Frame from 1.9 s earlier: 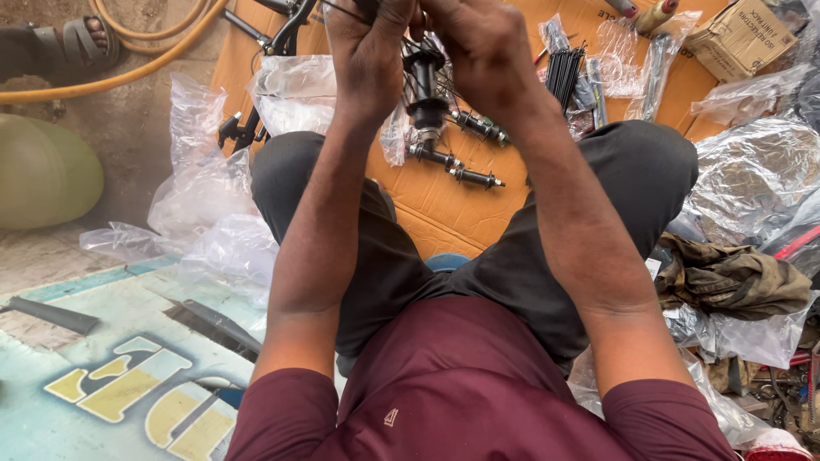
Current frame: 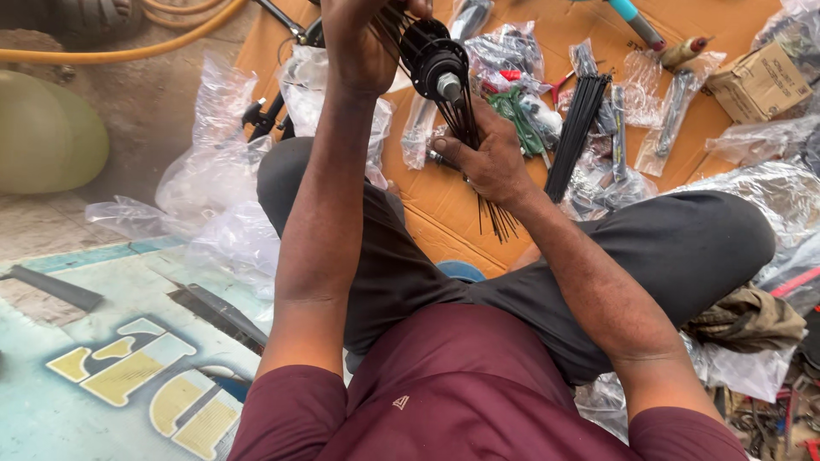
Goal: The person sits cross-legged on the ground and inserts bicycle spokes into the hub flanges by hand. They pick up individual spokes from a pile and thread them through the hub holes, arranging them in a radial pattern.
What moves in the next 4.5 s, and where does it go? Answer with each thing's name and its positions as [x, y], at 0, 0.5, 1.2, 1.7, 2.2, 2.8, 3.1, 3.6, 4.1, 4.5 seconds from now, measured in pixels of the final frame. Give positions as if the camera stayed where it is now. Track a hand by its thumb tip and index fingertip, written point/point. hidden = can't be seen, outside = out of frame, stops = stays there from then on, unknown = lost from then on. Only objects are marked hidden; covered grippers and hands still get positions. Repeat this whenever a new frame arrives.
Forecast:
black bicycle hub with spokes: [436, 61] [451, 68] [477, 63] [473, 65] [480, 71] [488, 56] [488, 61] [492, 66] stops
handful of black spokes: hidden hidden hidden [606, 141] outside [664, 117] [635, 107] [681, 105] [672, 141] [674, 108]
left hand: outside/[401, 1] outside outside outside outside outside outside outside outside outside
right hand: [431, 142]/[441, 102] [542, 120]/[557, 72] [575, 137]/[596, 134] [610, 117]/[611, 124] outside [646, 122]/[655, 88] [581, 95]/[592, 67] [639, 99]/[639, 59] [624, 143]/[616, 111] [629, 110]/[613, 79]

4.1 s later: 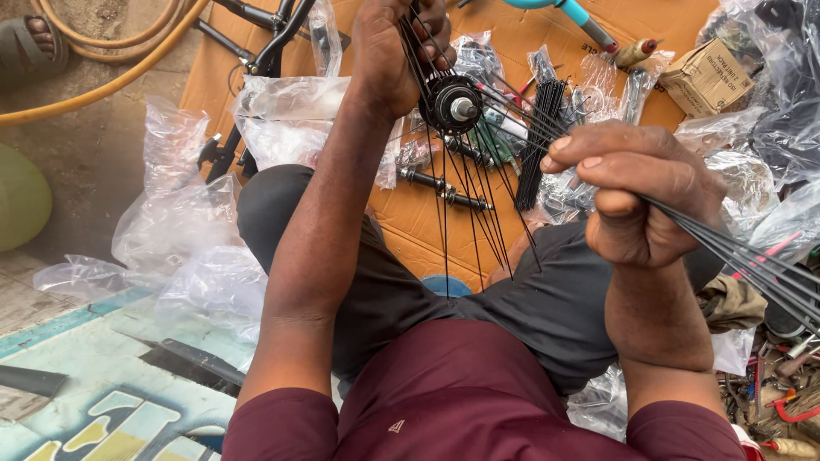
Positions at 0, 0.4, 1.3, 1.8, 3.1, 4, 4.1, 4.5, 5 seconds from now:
black bicycle hub with spokes: [451, 102] [453, 101] [458, 78] [465, 59] [474, 75] [469, 71] [470, 71] [471, 71] [478, 75]
handful of black spokes: [653, 202] [651, 168] [637, 124] [647, 152] [564, 62] [639, 102] [640, 101] [604, 62] [618, 121]
left hand: outside/[419, 8] outside/[421, 11] outside/[393, 22] outside/[392, 11] outside/[409, 22] outside/[402, 19] outside/[401, 20] outside/[403, 19] outside/[412, 21]
right hand: [609, 206]/[595, 168] [610, 171]/[589, 136] [570, 115]/[568, 102] [622, 167]/[608, 117] [507, 86]/[520, 76] [607, 112]/[590, 72] [608, 111]/[588, 72] [554, 75]/[558, 74] [650, 111]/[643, 87]

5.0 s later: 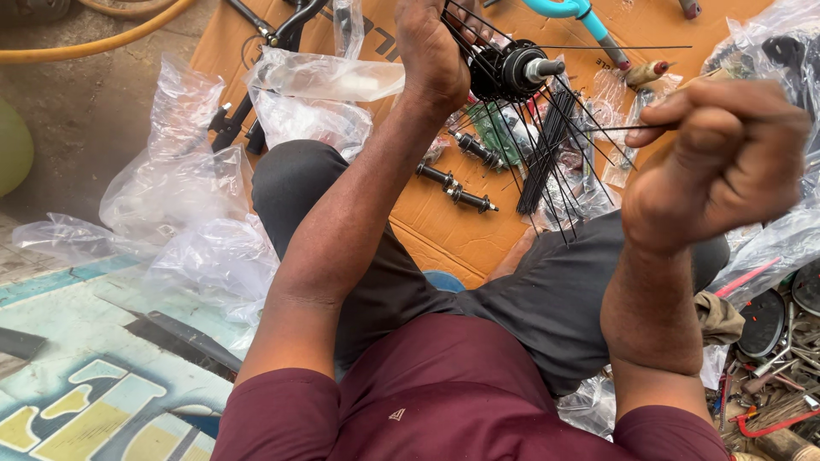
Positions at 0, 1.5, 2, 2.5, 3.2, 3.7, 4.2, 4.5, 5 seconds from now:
black bicycle hub with spokes: [509, 70] [509, 64] [509, 64] [509, 64] [501, 72] [496, 89] [497, 86] stops
handful of black spokes: hidden hidden hidden hidden [595, 129] [696, 49] [710, 159] [698, 147] [697, 143]
left hand: outside/[449, 8] outside/[462, 25] unknown
right hand: [706, 117]/[694, 95] [597, 126]/[608, 137] [535, 138]/[530, 130] [582, 122]/[586, 122] [607, 120]/[602, 119] [736, 6]/[743, 22] [742, 190]/[739, 156] [721, 183]/[720, 141] [724, 171]/[720, 131]

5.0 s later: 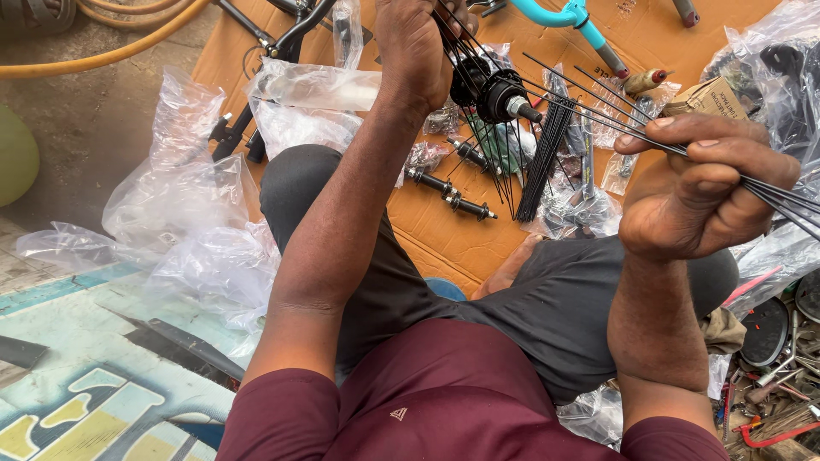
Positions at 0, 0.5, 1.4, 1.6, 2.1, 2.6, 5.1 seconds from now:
black bicycle hub with spokes: [493, 90] [491, 93] [493, 87] [495, 83] [498, 83] [495, 77] [488, 121]
handful of black spokes: [685, 152] [662, 136] [670, 179] [660, 178] [642, 159] [630, 127] hidden
left hand: outside/[434, 3] outside/[437, 7] outside/[437, 11] outside/[439, 9] outside/[436, 7] outside/[434, 6] [506, 33]/[506, 63]
right hand: [711, 181]/[708, 142] [631, 118]/[631, 104] [723, 210]/[698, 168] [696, 209]/[677, 165] [639, 177]/[616, 144] [608, 132]/[585, 110] [580, 57]/[562, 66]

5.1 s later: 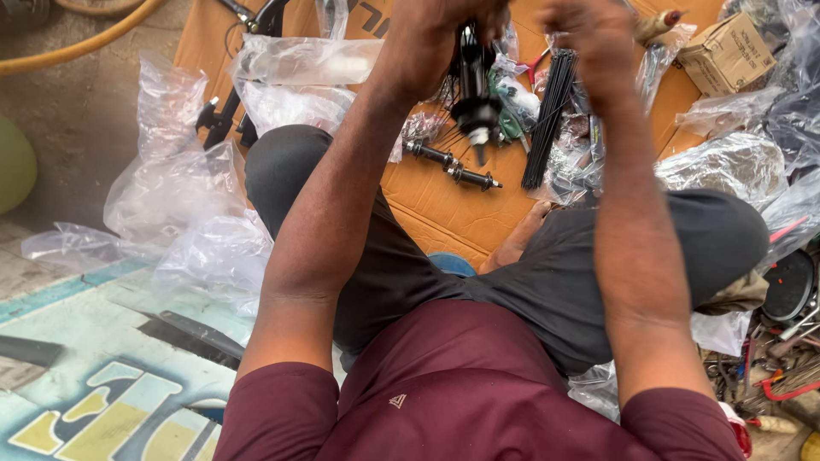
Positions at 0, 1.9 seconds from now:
black bicycle hub with spokes: [473, 90] [450, 73]
left hand: outside/[487, 23] [411, 3]/[375, 17]
right hand: [573, 7]/[554, 20] outside/[498, 18]

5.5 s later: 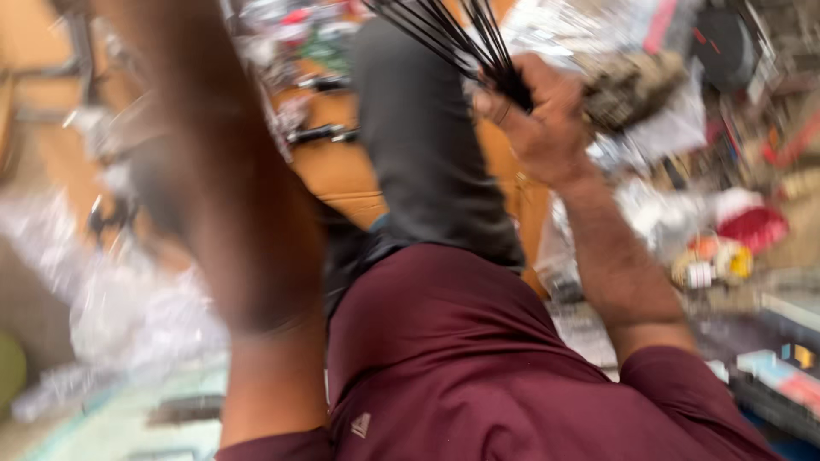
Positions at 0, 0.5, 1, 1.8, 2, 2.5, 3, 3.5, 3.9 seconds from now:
black bicycle hub with spokes: [493, 64] [649, 127] [629, 179] [638, 147] [658, 144] [667, 149] [667, 149] hidden hidden
single black spoke: hidden hidden hidden hidden [696, 199] [690, 209] [739, 229] hidden hidden
right hand: [474, 92]/[486, 81] [553, 148]/[556, 150] [534, 183]/[537, 177] [566, 168]/[563, 175] [594, 174]/[603, 191] [671, 176]/[658, 184] [718, 202]/[709, 208] [725, 197]/[721, 201] [713, 143]/[718, 146]

